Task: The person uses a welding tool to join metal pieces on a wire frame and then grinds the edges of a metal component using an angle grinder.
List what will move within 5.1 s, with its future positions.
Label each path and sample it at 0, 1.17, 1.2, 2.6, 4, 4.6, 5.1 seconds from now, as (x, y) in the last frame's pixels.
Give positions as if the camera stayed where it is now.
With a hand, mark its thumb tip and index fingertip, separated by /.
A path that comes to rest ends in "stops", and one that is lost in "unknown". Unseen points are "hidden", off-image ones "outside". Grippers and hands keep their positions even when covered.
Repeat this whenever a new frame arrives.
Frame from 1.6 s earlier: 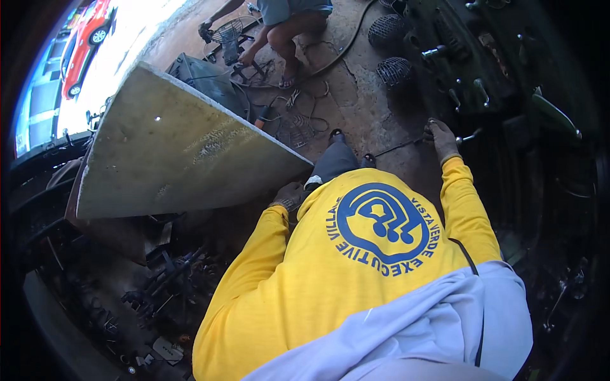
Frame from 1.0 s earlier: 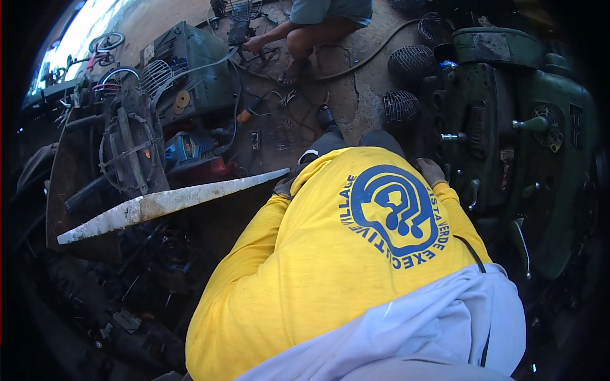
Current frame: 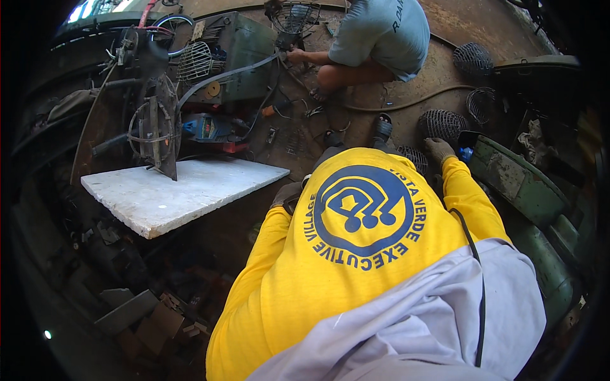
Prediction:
left hand: (307, 185)/(302, 183) (302, 181)/(299, 181) (301, 181)/(300, 181) (298, 181)/(296, 181) stops
right hand: (426, 139)/(427, 141) (412, 124)/(415, 123) (411, 125)/(415, 122) (409, 132)/(412, 134) (402, 133)/(406, 136) stops

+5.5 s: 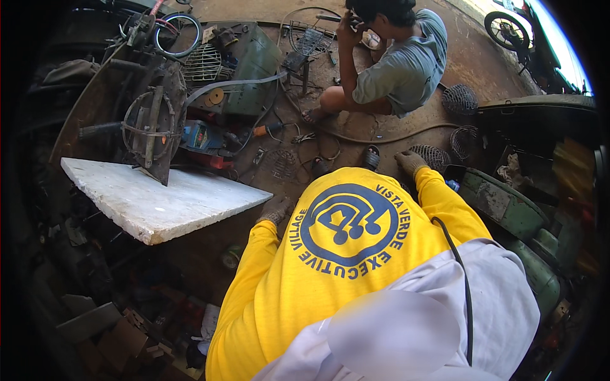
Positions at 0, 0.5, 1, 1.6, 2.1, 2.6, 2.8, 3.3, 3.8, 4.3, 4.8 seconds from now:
left hand: (291, 198)/(287, 196) (297, 194)/(290, 179) (287, 217)/(280, 192) (289, 230)/(278, 214) (295, 246)/(281, 230) (256, 290)/(245, 275) (260, 297)/(245, 287) (247, 305)/(236, 295) (187, 286)/(181, 278) (158, 282)/(157, 277) (159, 288)/(158, 285)
right hand: (396, 154)/(396, 157) (395, 157)/(396, 161) (389, 151)/(392, 155) (370, 139)/(374, 140) (367, 138)/(367, 135) (325, 157)/(333, 156) (311, 173)/(320, 172) (281, 179)/(288, 176) (197, 179)/(200, 176) (192, 189)/(197, 187) (122, 249)/(125, 243)

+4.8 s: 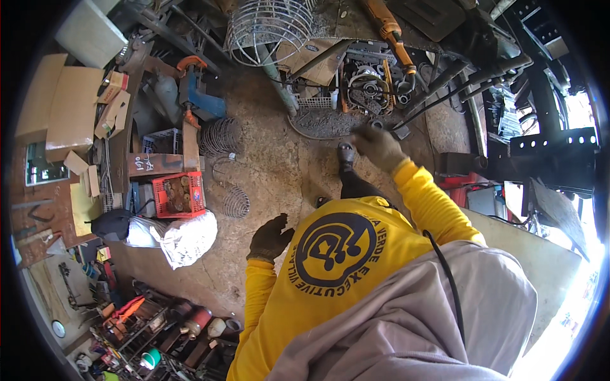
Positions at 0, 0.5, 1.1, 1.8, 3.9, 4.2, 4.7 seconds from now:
thin straight metal rod: hidden hidden (332, 20) (260, 59) (252, 77) (259, 64) (257, 59)
left hand: (292, 231)/(284, 215) (276, 185)/(269, 173) (261, 140)/(260, 122) (276, 80)/(278, 82) (244, 106)/(239, 92) (249, 91)/(246, 77) (243, 84)/(239, 72)
right hand: (356, 139)/(357, 133) (323, 30)/(336, 24) (330, 30)/(340, 29) (278, 93)/(279, 79) (297, 77)/(293, 76) (302, 66)/(292, 70) (295, 66)/(290, 71)

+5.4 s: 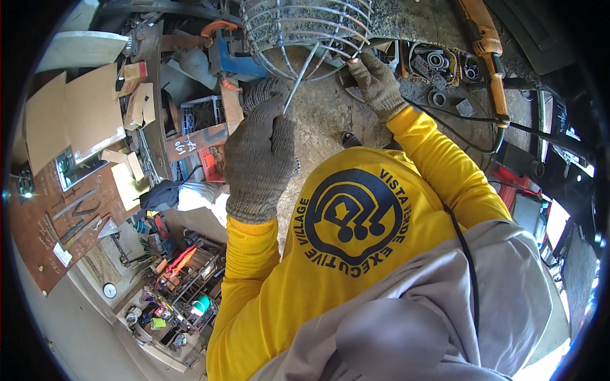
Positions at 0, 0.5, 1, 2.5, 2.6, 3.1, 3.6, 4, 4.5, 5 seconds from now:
thin straight metal rod: (300, 78) (269, 10) (272, 27) (278, 76) (274, 77) (280, 77) (284, 77) (287, 86) (294, 96) (380, 80)
left hand: (284, 119)/(276, 102) (256, 57)/(247, 39) (257, 70)/(249, 54) (264, 125)/(255, 110) (261, 128)/(252, 112) (267, 125)/(258, 111) (271, 124)/(262, 110) (274, 132)/(265, 117) (280, 141)/(273, 126) (358, 141)/(354, 119)
right hand: (350, 62)/(345, 64) (356, 76)/(350, 77) (366, 84)/(359, 86) (363, 92)/(360, 97) (363, 93)/(360, 97) (365, 96)/(361, 98) (370, 98)/(365, 98) (369, 102)/(365, 100) (370, 107)/(366, 104) (370, 80)/(359, 85)

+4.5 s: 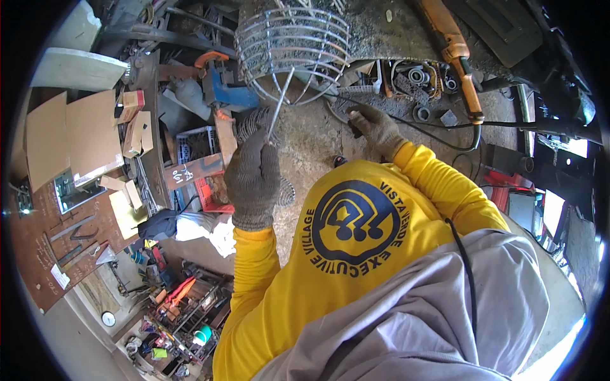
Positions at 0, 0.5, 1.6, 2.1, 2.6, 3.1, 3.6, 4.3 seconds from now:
thin straight metal rod: (280, 103) (354, 84) (370, 21) stops
left hand: (270, 145)/(263, 132) (339, 139)/(334, 121) (304, 213)/(304, 216) (319, 246)/(321, 250) (322, 244)/(322, 248) (325, 233)/(326, 239) (329, 239)/(330, 245) (319, 210)/(319, 211)
right hand: (351, 116)/(348, 114) (345, 85)/(337, 93) unknown

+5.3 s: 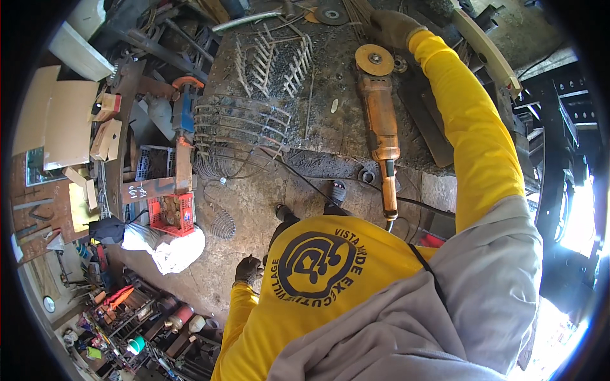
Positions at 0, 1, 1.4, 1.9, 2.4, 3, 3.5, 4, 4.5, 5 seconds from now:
orange angle grinder: (381, 119) (381, 119) (381, 119) (381, 119) (381, 119) (381, 119) (379, 126) (437, 143) (437, 189) (387, 181)
curved metal rod: (367, 24) (219, 185) (194, 210) (208, 205) (218, 252) (302, 215) (317, 182) (356, 156) (342, 192) (342, 192)
left hand: (258, 259)/(257, 259) (199, 184)/(204, 163) (183, 188)/(186, 174) (201, 191)/(196, 180) (214, 209)/(228, 168) (255, 173)/(255, 134) (258, 164)/(246, 137) (333, 125)/(320, 108) (364, 221)/(362, 160) (394, 232)/(394, 198)
right hand: (375, 29)/(373, 19) (264, 208)/(239, 127) (227, 231)/(214, 203) (243, 227)/(239, 207) (278, 260)/(263, 256) (384, 186)/(407, 165) (376, 180)/(369, 177) (387, 221)/(396, 208) (386, 252)/(406, 238) (363, 255)/(373, 223)

